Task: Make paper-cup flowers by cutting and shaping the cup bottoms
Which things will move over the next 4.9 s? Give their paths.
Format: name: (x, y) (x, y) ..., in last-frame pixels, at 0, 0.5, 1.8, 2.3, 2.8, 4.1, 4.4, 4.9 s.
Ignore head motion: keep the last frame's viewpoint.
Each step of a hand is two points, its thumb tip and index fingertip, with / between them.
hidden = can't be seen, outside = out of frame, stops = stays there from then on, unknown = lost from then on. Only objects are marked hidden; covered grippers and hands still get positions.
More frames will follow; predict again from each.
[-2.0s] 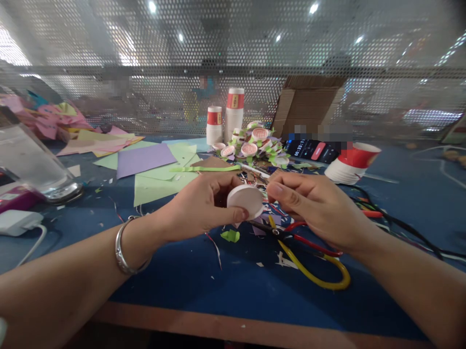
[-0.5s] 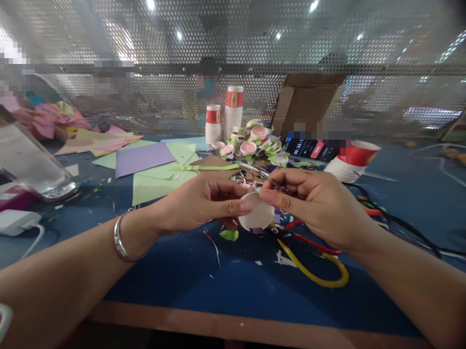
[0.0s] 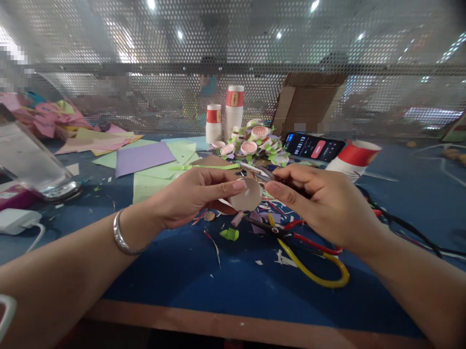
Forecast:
white paper cup bottom with rim: (246, 194) (240, 191) (240, 190) (239, 179) stops
small dark thread snips: (271, 178) (270, 184) (272, 186) (268, 191) (267, 194) (268, 198) stops
left hand: (249, 186)/(249, 193) (249, 184)/(237, 192) (250, 198)/(231, 193) (248, 195)/(228, 193) (243, 198)/(226, 201) (247, 199)/(236, 201) (244, 199)/(234, 202) (242, 198)/(235, 200)
right hand: (264, 186)/(270, 195) (262, 191)/(271, 198) (263, 192)/(275, 201) (257, 195)/(269, 210) (256, 200)/(269, 216) (258, 204)/(273, 217) (257, 205)/(275, 219) (259, 205)/(278, 221)

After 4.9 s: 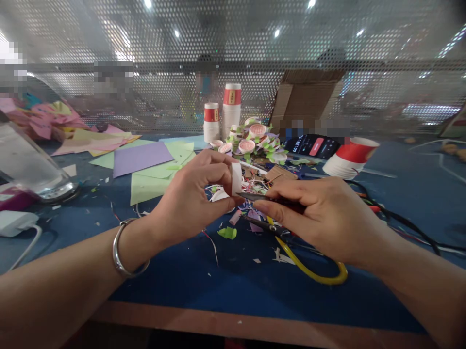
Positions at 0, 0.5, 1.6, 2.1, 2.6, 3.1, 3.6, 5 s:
white paper cup bottom with rim: (236, 179) (236, 180) (239, 179) (244, 200) (246, 212) (242, 219) (247, 225) (241, 196)
small dark thread snips: (265, 199) (264, 192) (268, 188) (272, 184) (270, 194) (266, 194) (269, 191) (262, 190)
left hand: (239, 197)/(232, 199) (236, 196)/(230, 200) (232, 193)/(229, 201) (256, 196)/(254, 198) (263, 215)/(260, 217) (258, 211)/(252, 228) (262, 220)/(250, 232) (254, 198)/(253, 200)
right hand: (256, 203)/(275, 219) (255, 199)/(267, 211) (259, 196)/(275, 217) (256, 194)/(265, 197) (254, 201)/(258, 201) (248, 214)/(258, 217) (261, 221)/(265, 222) (258, 198)/(268, 213)

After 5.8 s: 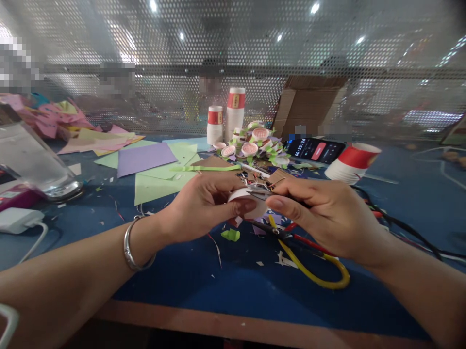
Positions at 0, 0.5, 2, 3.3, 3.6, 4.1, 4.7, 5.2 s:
white paper cup bottom with rim: (248, 203) (244, 195) (237, 185) (249, 201) (249, 201) (246, 202) (245, 204) (241, 204)
small dark thread snips: (269, 194) (274, 184) (271, 188) (271, 190) (273, 187) (270, 191) stops
left hand: (259, 207)/(255, 212) (258, 198)/(257, 194) (251, 191)/(247, 187) (265, 207)/(260, 204) (267, 207)/(261, 206) (265, 201)/(259, 203) (263, 201)/(254, 209) (258, 200)/(250, 211)
right hand: (266, 201)/(279, 219) (272, 180)/(285, 204) (266, 191)/(272, 206) (269, 196)/(275, 212) (269, 190)/(277, 209) (268, 197)/(277, 212) (268, 195)/(276, 214) (268, 194)/(284, 216)

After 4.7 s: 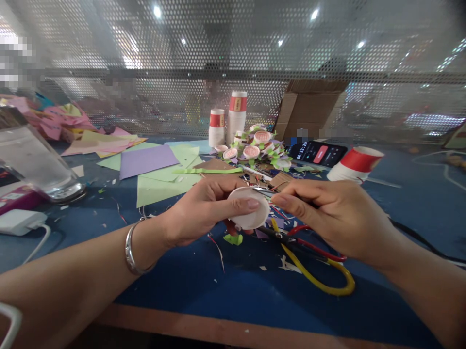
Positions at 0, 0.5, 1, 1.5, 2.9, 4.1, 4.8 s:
white paper cup bottom with rim: (248, 207) (244, 208) (244, 205) (250, 224) (226, 196) (211, 189) (209, 192)
small dark thread snips: (275, 195) (274, 195) (277, 190) (277, 195) (274, 205) (261, 259) (262, 261)
left hand: (267, 205)/(258, 213) (261, 204)/(254, 214) (264, 206)/(254, 212) (272, 218)/(260, 230) (241, 195)/(234, 206) (213, 182)/(214, 182) (215, 188)/(216, 186)
right hand: (271, 199)/(279, 217) (272, 198)/(287, 220) (278, 183)/(289, 211) (260, 206)/(267, 216) (258, 211)/(268, 222) (257, 274)/(257, 258) (258, 273)/(255, 259)

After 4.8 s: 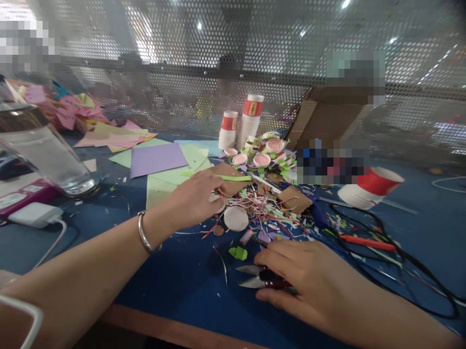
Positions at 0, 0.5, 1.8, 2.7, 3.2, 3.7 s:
small brown cardboard piece: (218, 231) (218, 231) hidden hidden hidden (239, 199)
flat white paper disc: (236, 218) (233, 218) (224, 231) stops
left hand: (224, 199)/(225, 196) (225, 203)/(234, 204) (243, 212)/(242, 212) (237, 215)/(246, 218) (242, 190)/(240, 193) (247, 192)/(239, 193)
right hand: (261, 292)/(258, 276) (261, 292)/(261, 279) (287, 216)/(288, 218) (280, 241)/(290, 252) (298, 258)/(302, 258) (316, 270)/(293, 258)

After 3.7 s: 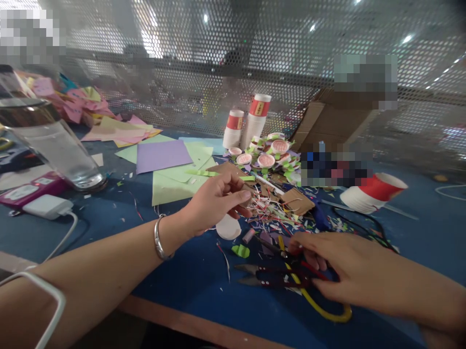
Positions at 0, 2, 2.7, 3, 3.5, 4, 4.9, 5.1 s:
scissors with red and yellow handles: (299, 264) (294, 219) (295, 235) (296, 236) (294, 234) (294, 233) (291, 228) (292, 228)
small brown cardboard piece: (244, 199) (257, 206) (267, 218) (267, 219) (264, 217) (262, 213) (255, 204) (255, 204)
left hand: (253, 193)/(244, 194) (262, 199)/(249, 201) (270, 211)/(255, 212) (270, 211)/(255, 212) (280, 213)/(258, 215) (273, 212)/(262, 218) (273, 208)/(251, 212) (272, 208)/(250, 213)
right hand: (316, 270)/(294, 257) (283, 244)/(284, 210) (271, 238)/(275, 234) (271, 236)/(279, 238) (271, 238)/(280, 237) (275, 238)/(286, 243) (275, 233)/(280, 239) (276, 231)/(272, 231)

